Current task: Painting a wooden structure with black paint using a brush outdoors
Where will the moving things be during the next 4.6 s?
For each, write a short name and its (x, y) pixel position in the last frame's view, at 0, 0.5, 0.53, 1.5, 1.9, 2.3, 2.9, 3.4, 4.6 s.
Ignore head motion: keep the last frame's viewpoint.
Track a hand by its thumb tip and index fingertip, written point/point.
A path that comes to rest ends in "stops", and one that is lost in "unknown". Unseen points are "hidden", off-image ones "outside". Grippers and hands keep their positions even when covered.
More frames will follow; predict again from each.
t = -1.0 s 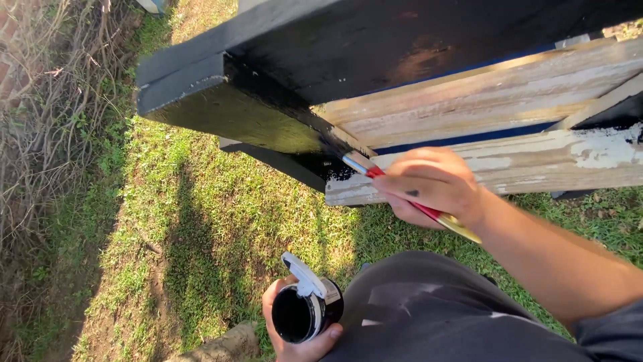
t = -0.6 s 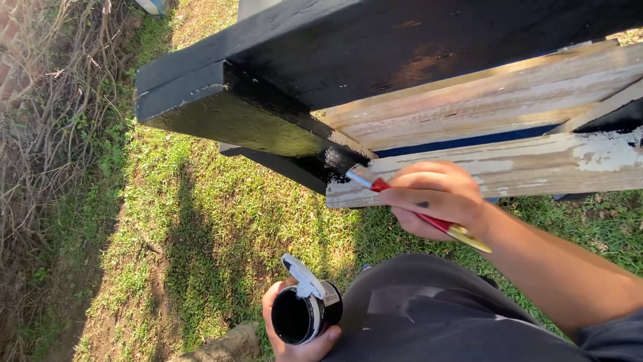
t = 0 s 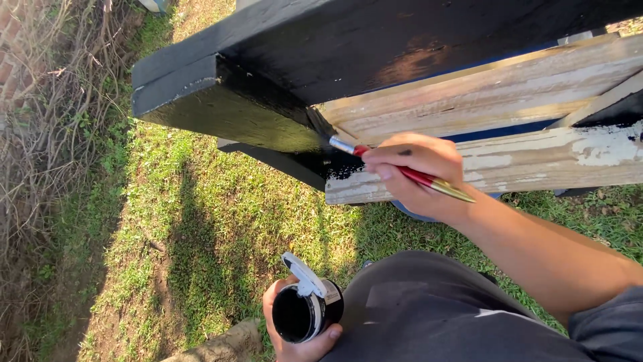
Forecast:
red and gold paintbrush: (394, 166) (395, 184) (399, 187) (412, 169) (419, 164) (415, 166) (429, 175) (399, 173) (396, 166)
black paint jar with white flip lid: (306, 308) (309, 307) (308, 306) (306, 310) (307, 311) (308, 313) (308, 316) (309, 323) (315, 319)
left hand: (337, 331)/(283, 282) (339, 330)/(288, 282) (339, 330)/(286, 281) (334, 334)/(282, 283) (337, 335)/(287, 285) (338, 336)/(289, 286) (337, 340)/(288, 289) (339, 346)/(291, 295) (346, 341)/(305, 288)
right hand: (385, 168)/(368, 164) (387, 184)/(377, 180) (391, 187)/(381, 182) (399, 168)/(390, 164) (406, 170)/(391, 159) (410, 171)/(396, 162) (417, 178)/(405, 169) (392, 176)/(384, 171) (388, 165)/(375, 157)

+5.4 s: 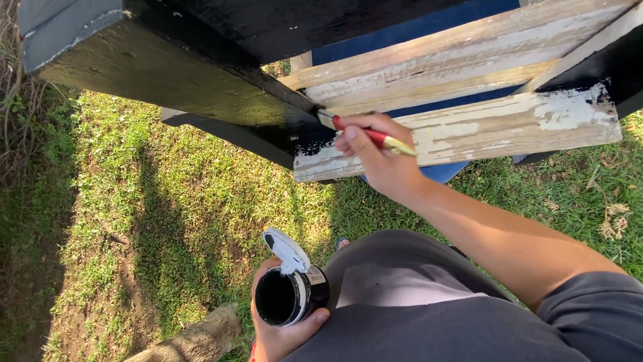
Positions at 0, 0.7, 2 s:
red and gold paintbrush: (366, 133) (394, 131) (431, 142)
right hand: (353, 130)/(344, 122) (383, 130)/(370, 127) (426, 140)/(410, 135)

